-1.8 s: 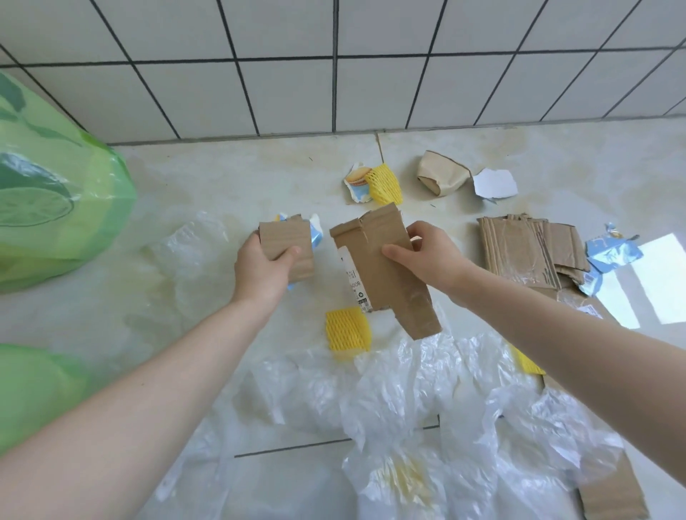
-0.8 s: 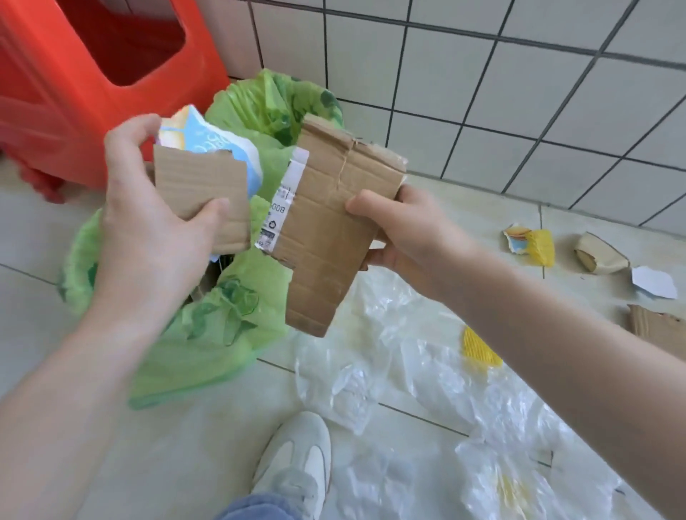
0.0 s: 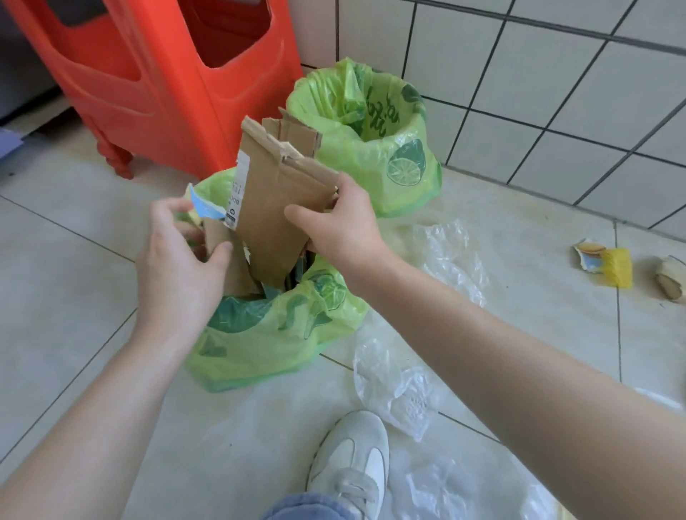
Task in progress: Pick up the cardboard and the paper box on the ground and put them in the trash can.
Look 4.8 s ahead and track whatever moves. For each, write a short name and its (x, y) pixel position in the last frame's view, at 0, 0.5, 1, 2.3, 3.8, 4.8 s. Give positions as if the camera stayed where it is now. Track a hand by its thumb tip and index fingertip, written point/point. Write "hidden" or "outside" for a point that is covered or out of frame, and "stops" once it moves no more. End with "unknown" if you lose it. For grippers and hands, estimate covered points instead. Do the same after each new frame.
small cardboard piece with blue carton scrap: (223, 247) (243, 252) (243, 258) hidden hidden hidden
torn cardboard with white edge label: (277, 204) (260, 220) (266, 184) stops
small printed carton scrap with white back: (590, 256) (590, 256) (590, 256) (590, 256) (654, 328) outside
flattened tan paper cup: (673, 279) (673, 279) (673, 279) (673, 279) outside outside
left hand: (227, 242)/(193, 205) (255, 249)/(242, 217) (342, 233)/(348, 217) (591, 284)/(598, 266) (670, 320)/(652, 325) outside
right hand: (286, 205)/(304, 184) (270, 225)/(291, 168) (382, 209)/(372, 194) outside outside outside

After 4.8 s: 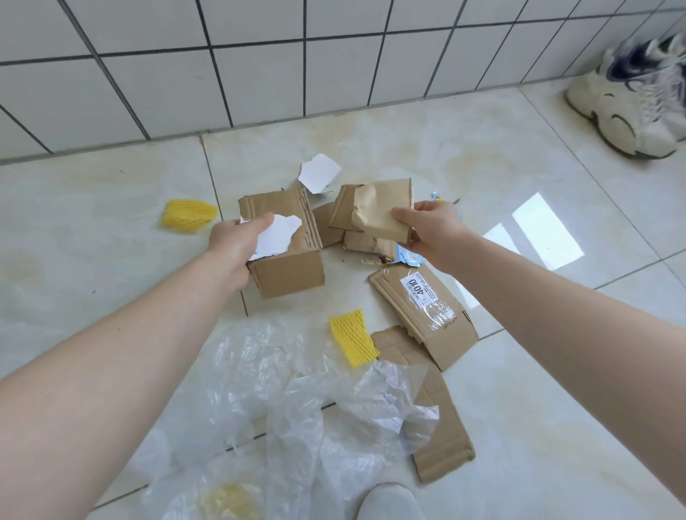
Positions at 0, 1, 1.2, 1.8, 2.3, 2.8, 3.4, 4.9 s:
small printed carton scrap with white back: (274, 236) (310, 222) (331, 224) (303, 226) (62, 291) hidden hidden hidden
flattened tan paper cup: (382, 208) (377, 248) (378, 259) (374, 247) (196, 261) outside hidden hidden
folded taped cardboard: (283, 241) (312, 214) (336, 218) (308, 222) (10, 278) hidden hidden hidden
small dark cardboard piece: (345, 208) (353, 288) (354, 295) (349, 288) (144, 307) outside hidden hidden
left hand: (274, 217)/(266, 224) (311, 200)/(302, 211) (334, 201)/(325, 211) (307, 206)/(298, 217) (36, 280)/(3, 296) unknown
right hand: (392, 212)/(400, 215) (373, 236)/(375, 237) (376, 240)/(379, 246) (375, 236)/(385, 241) (191, 241)/(207, 248) outside unknown

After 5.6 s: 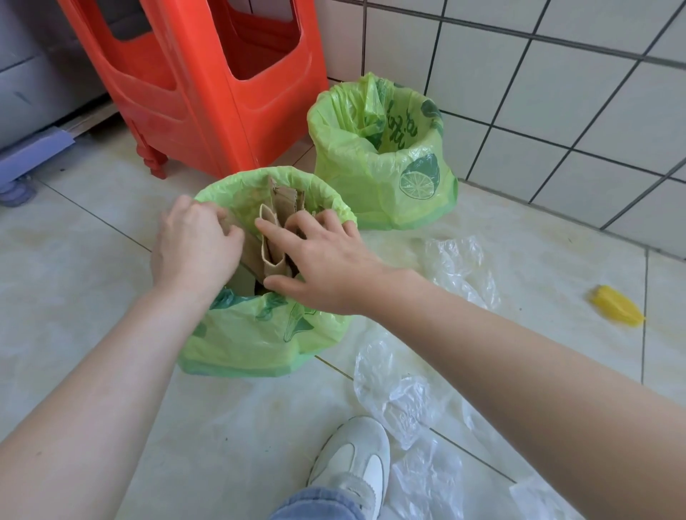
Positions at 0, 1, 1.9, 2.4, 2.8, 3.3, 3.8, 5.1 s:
left hand: (229, 222)/(225, 216) (574, 405)/(582, 400) outside outside outside outside outside outside
right hand: (263, 273)/(258, 211) (668, 441)/(648, 426) outside outside outside outside outside outside

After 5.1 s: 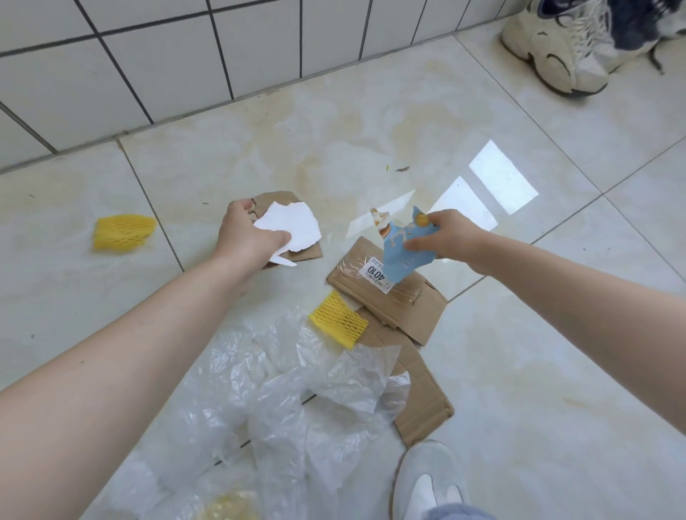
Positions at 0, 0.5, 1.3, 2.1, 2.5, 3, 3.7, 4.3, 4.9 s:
white torn paper scrap: (289, 227) (427, 363) (380, 363) (268, 377) (40, 508) outside hidden hidden hidden
small creased cardboard piece: (287, 223) (429, 383) (377, 381) (270, 419) outside outside hidden hidden hidden
torn blue yogurt carton: (403, 247) (405, 292) (424, 322) (353, 283) (248, 366) (100, 454) outside outside outside
cardboard with 4010 label: (388, 289) (375, 282) (412, 295) (338, 313) (235, 373) (57, 465) outside hidden outside
long cardboard strip: (413, 386) (413, 386) (398, 400) (326, 382) (203, 443) outside outside outside outside
left hand: (286, 232)/(255, 199) (424, 375)/(412, 361) (375, 364)/(364, 349) (267, 376)/(256, 353) (47, 512)/(54, 473) outside unknown
right hand: (406, 243)/(411, 238) (406, 288)/(412, 285) (421, 322)/(421, 316) (357, 274)/(354, 264) (246, 357)/(241, 357) (85, 453)/(81, 456) outside unknown

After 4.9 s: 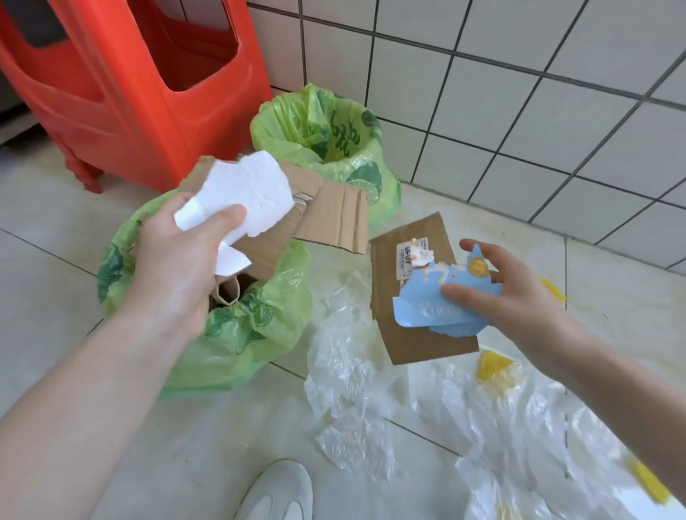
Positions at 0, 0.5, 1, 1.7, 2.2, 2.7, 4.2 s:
white torn paper scrap: (238, 199) (153, 179) (61, 168) outside (173, 241) (169, 227) (195, 276)
small creased cardboard piece: (263, 238) (104, 142) (1, 121) outside (139, 207) (134, 190) (167, 274)
torn blue yogurt carton: (442, 298) (332, 208) (197, 181) (232, 183) (195, 205) (210, 230) hidden
cardboard with 4010 label: (420, 289) (307, 196) (217, 144) (248, 152) (216, 170) (229, 174) (221, 221)
long cardboard strip: (324, 210) (212, 184) (104, 161) (54, 168) hidden hidden (157, 235)
left hand: (243, 205)/(231, 186) (154, 183)/(39, 113) (53, 179)/outside outside (168, 245)/(140, 222) (135, 231)/(121, 196) (272, 255)/(279, 236)
right hand: (438, 285)/(455, 238) (336, 200)/(334, 193) (203, 162)/(203, 153) (237, 166)/(239, 160) (189, 187)/(214, 184) (233, 197)/(244, 195) (333, 252)/(327, 260)

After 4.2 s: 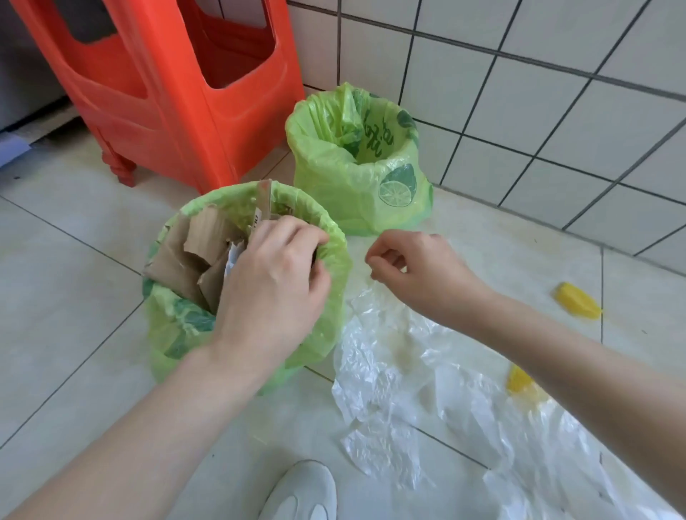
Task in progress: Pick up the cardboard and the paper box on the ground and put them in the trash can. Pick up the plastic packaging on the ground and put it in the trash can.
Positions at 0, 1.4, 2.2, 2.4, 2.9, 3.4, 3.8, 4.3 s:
clear plastic bag: (370, 375) (522, 352) (502, 492) (453, 510) (468, 428) (509, 404) (507, 433) (518, 425)
small clear plastic wrapper: (384, 450) (384, 450) (395, 456) (393, 440) (381, 407) (391, 324) (386, 334) (388, 319)
left hand: (316, 258)/(323, 239) (390, 352)/(404, 356) (400, 463)/(414, 415) (397, 453)/(414, 393) (412, 383)/(390, 389) (409, 335)/(383, 333) (383, 347)/(376, 348) (394, 326)/(388, 300)
right hand: (375, 256)/(368, 264) (534, 333)/(535, 334) (532, 447)/(546, 451) (504, 473)/(510, 468) (520, 413)/(521, 401) (565, 383)/(582, 374) (536, 414)/(570, 404) (537, 400)/(552, 395)

